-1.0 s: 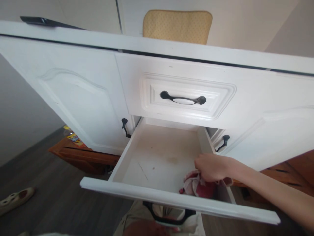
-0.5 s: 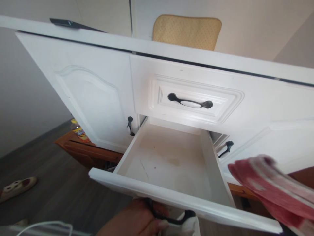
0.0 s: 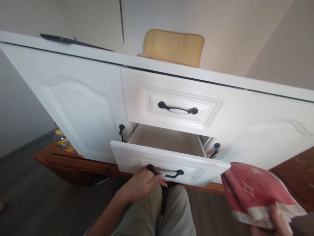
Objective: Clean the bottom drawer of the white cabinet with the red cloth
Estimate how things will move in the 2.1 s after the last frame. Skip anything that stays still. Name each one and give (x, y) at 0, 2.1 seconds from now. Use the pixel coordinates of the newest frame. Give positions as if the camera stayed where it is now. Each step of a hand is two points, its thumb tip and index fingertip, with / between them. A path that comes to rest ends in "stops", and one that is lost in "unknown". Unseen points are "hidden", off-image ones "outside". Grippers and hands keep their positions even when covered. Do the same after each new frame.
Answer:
red and white cloth: (258, 193) (183, 158)
white drawer with black handle: (167, 161) (168, 142)
left hand: (163, 175)/(168, 185) (152, 211)/(153, 220)
right hand: (270, 201)/(263, 185) (187, 162)/(177, 154)

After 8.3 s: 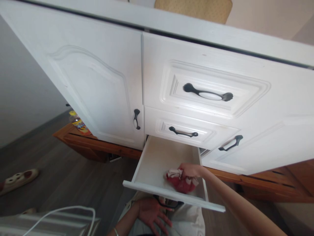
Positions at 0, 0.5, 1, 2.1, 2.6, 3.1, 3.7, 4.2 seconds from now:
red and white cloth: (182, 181) (152, 148) (152, 182) hidden hidden hidden (232, 190) (231, 190)
white drawer with black handle: (171, 180) (171, 180) (171, 180) (171, 180) (171, 180) (171, 180) (173, 179) (174, 164)
right hand: (182, 179)/(181, 177) (147, 146)/(147, 146) (150, 182)/(147, 185) unknown

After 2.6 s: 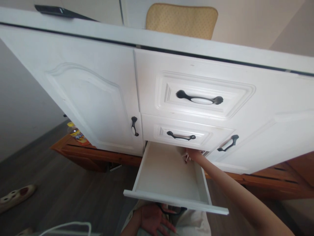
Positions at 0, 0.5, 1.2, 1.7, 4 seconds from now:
red and white cloth: hidden hidden (234, 191) (234, 191) (205, 157)
white drawer with black handle: (172, 185) (172, 185) (174, 184) (175, 168) (173, 154)
left hand: (167, 209)/(176, 225) (168, 211)/(177, 223) (167, 203)/(168, 212) (168, 172)/(167, 182) (164, 184)/(167, 183)

